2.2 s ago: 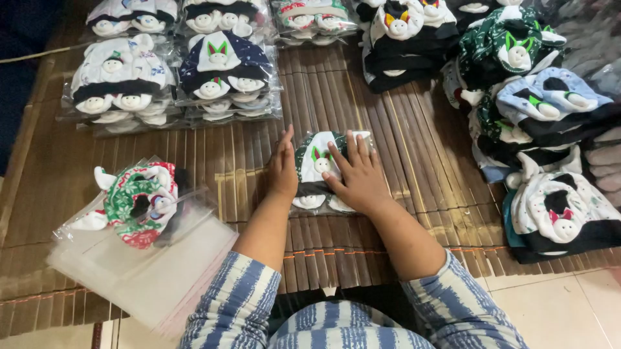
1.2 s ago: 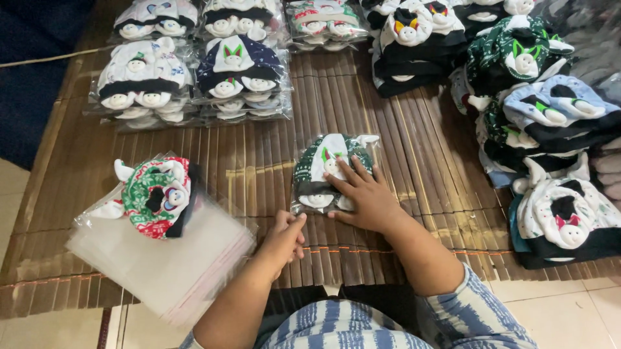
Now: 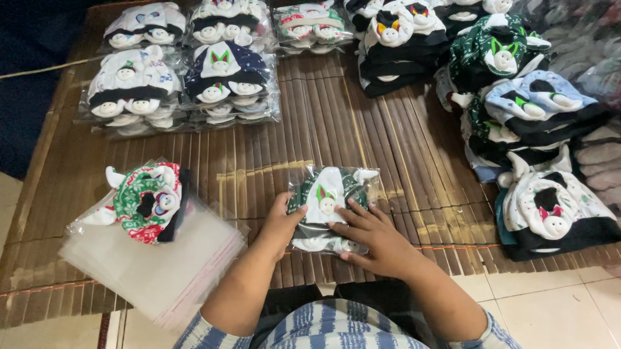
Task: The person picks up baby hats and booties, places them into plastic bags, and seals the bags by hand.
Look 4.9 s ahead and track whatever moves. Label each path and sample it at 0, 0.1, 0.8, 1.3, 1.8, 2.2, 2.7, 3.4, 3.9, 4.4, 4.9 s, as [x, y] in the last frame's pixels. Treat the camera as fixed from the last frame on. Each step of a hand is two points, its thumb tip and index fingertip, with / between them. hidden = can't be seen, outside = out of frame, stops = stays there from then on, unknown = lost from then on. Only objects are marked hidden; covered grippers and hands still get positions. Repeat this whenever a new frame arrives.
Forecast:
bagged green hat and booties set: [333, 208] [329, 200] [331, 166] [357, 39] [320, 5] [307, 11] [311, 12] stops
white baby hat with black brim: [404, 42] [404, 42] [404, 42] [404, 42] [404, 42] [404, 42] [404, 42] [404, 42] [410, 40] [405, 37] [346, 17]
white bootie with orange-eared face: [391, 25] [391, 25] [391, 25] [391, 25] [391, 25] [391, 25] [391, 25] [391, 25] [397, 31] [394, 31] [335, 34]
white bootie with orange-eared face: [423, 17] [423, 17] [423, 17] [423, 17] [423, 17] [423, 17] [423, 17] [425, 14] [426, 11] outside outside
left hand: [307, 206]/[297, 195] [303, 200]/[291, 188] [300, 169]/[291, 156] [295, 167]/[292, 157] [291, 172]/[294, 165] [291, 170]/[295, 161] [292, 169]/[295, 162] [290, 170]/[294, 162] [290, 173]/[295, 164] [291, 173]/[295, 164] [294, 169]/[295, 159]
right hand: [342, 257]/[330, 227] [355, 229]/[353, 196] [368, 171]/[367, 164] [385, 47]/[390, 30] outside outside [298, 23]/[302, 7] outside [423, 22]/[452, 14] [406, 29]/[434, 1] [356, 24]/outside

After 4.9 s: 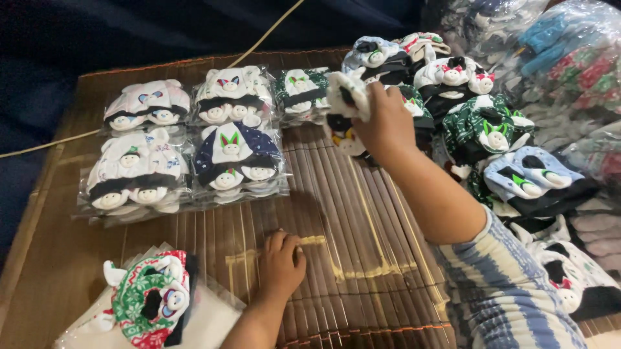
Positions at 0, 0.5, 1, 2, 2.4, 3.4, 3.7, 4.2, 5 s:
white baby hat with black brim: [353, 118] [327, 234] [330, 241] [330, 245] [330, 245] [334, 244] stops
white bootie with orange-eared face: [343, 134] [320, 251] [323, 263] [267, 220] [277, 242] [273, 256] stops
white bootie with orange-eared face: [349, 96] [344, 227] [348, 235] [383, 223] [383, 226] [414, 232] [392, 239] [372, 257] hidden
left hand: [298, 252]/[299, 242] [310, 254]/[299, 247] [316, 262]/[325, 250] [264, 236]/[258, 218] [275, 272]/[278, 251] [325, 256]/[330, 245] [331, 244]/[332, 237] [346, 245]/[349, 241] [333, 274]/[341, 259]
right hand: [361, 122]/[369, 92] [323, 245]/[339, 228] [345, 258]/[341, 238] [395, 228]/[393, 223] [382, 253]/[374, 230] [429, 240]/[429, 224] [394, 266]/[395, 244] [355, 274]/[350, 257] [346, 258]/[337, 234]

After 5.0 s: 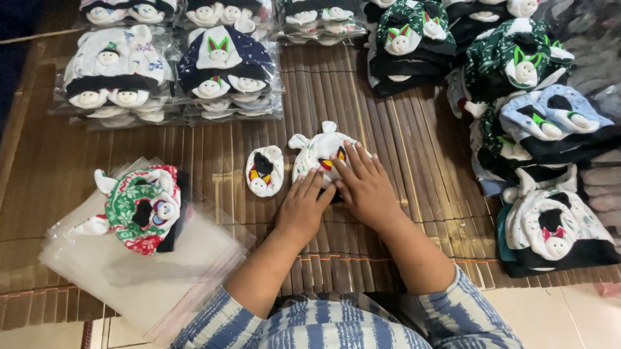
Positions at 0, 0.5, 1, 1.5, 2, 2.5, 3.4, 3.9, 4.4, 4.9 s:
white baby hat with black brim: [330, 163] [329, 163] [343, 161] [343, 161] [331, 166] [341, 161] [335, 160] stops
white bootie with orange-eared face: [264, 172] [264, 172] [269, 169] [311, 154] [371, 175] [337, 190] [318, 189] [314, 200] [317, 204] [317, 204]
left hand: [325, 197]/[334, 183] [319, 198]/[329, 187] [321, 194]/[319, 178] [318, 198]/[325, 182] [322, 186]/[325, 178] [310, 188]/[314, 178] [298, 195]/[304, 174] [298, 192]/[301, 184] [299, 192]/[296, 173] [310, 191]/[303, 174]
right hand: [338, 181]/[331, 155] [332, 183]/[328, 161] [280, 195]/[261, 175] [336, 160]/[328, 141] [382, 178]/[383, 169] [339, 210]/[333, 194] [319, 202]/[318, 184] [311, 219]/[308, 195] [362, 192]/[368, 174] [363, 186]/[364, 179]

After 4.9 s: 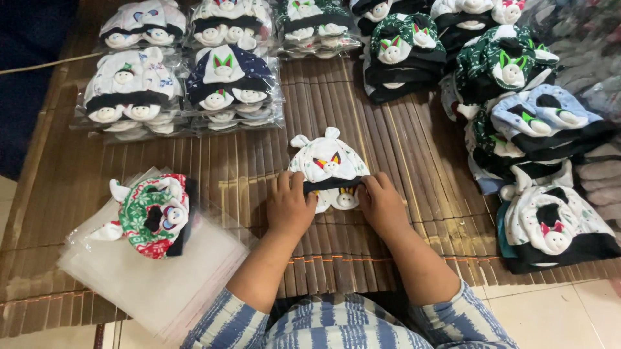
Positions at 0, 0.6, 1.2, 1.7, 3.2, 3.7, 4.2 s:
white baby hat with black brim: [328, 165] [331, 171] [330, 173] [324, 174] [322, 179] stops
clear plastic bag: hidden hidden hidden hidden [157, 275] [170, 267] [196, 250]
left hand: [311, 196]/[303, 180] [301, 195]/[308, 197] [324, 174]/[322, 151] [320, 183]/[317, 154] [201, 220]/[198, 195] [197, 211]/[193, 191] [188, 213]/[189, 190]
right hand: [361, 190]/[362, 183] [370, 200]/[369, 194] [337, 169]/[331, 152] [326, 177]/[324, 154] [226, 278]/[208, 264] [229, 258]/[225, 251] [258, 239]/[264, 238]

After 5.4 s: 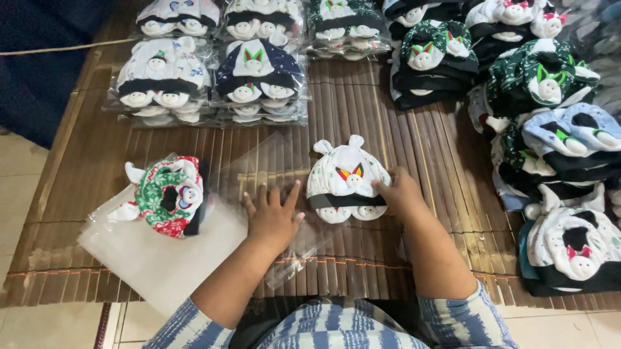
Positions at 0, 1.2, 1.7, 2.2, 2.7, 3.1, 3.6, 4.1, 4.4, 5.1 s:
white baby hat with black brim: [348, 177] [380, 180] [366, 166] [372, 171] [373, 172] [387, 180] [388, 214] [381, 235] [376, 218] [354, 214]
white bootie with orange-eared face: [333, 213] [377, 219] hidden hidden hidden hidden hidden hidden hidden hidden
white bootie with orange-eared face: [368, 211] [410, 211] hidden hidden hidden hidden hidden hidden hidden hidden
clear plastic bag: [267, 204] [280, 194] [280, 194] [285, 199] [278, 192] [282, 189] [286, 189] [290, 190] [294, 189] [300, 190]
left hand: [301, 216]/[296, 184] [371, 185]/[345, 177] [358, 171]/[352, 177] [323, 265]/[317, 237] [302, 245]/[307, 234] [310, 234]/[316, 220] [332, 225]/[330, 212] [341, 210]/[338, 207] [340, 220]/[349, 206] [332, 216]/[336, 193]
right hand: [375, 186]/[387, 175] [397, 189]/[416, 171] [355, 202]/[368, 172] [373, 198]/[375, 172] [374, 201]/[382, 172] [393, 205]/[401, 177] [410, 247]/[406, 218] [408, 256]/[397, 232] [393, 237]/[390, 213] [362, 239]/[364, 210]

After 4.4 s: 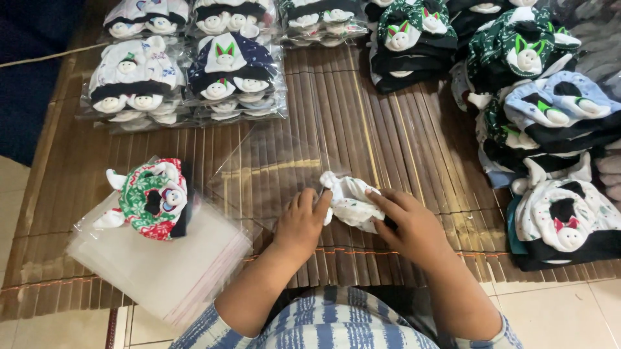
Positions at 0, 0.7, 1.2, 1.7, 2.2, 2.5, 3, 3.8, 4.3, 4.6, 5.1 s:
white baby hat with black brim: [356, 203] [333, 200] [340, 184] [357, 162] [356, 168] [349, 164] [333, 145] [333, 142] [334, 155] [335, 156] [337, 150]
white bootie with orange-eared face: hidden hidden hidden hidden hidden hidden hidden [330, 175] [325, 190] [322, 189] [322, 179]
white bootie with orange-eared face: hidden hidden hidden hidden hidden hidden hidden [361, 161] [358, 180] [359, 182] [360, 174]
clear plastic bag: [274, 180] [279, 180] [311, 169] [341, 149] [344, 161] [338, 155] [336, 151] [336, 151] [338, 171] [337, 171] [342, 171]
left hand: [322, 207]/[330, 193] [313, 204]/[315, 181] [364, 206]/[371, 187] [379, 208]/[389, 190] [369, 205]/[372, 179] [371, 206]/[379, 184] [366, 203]/[374, 180] [360, 210]/[369, 186] [301, 196]/[285, 178] [303, 197]/[288, 180] [298, 181]/[283, 168]
right hand: [374, 220]/[369, 196] [343, 224]/[342, 195] [354, 220]/[368, 196] [377, 192]/[390, 170] [360, 219]/[362, 195] [355, 214]/[350, 187] [326, 186]/[331, 155] [355, 223]/[347, 189] [392, 170]/[392, 170] [380, 180]/[385, 176] [392, 171]/[398, 156]

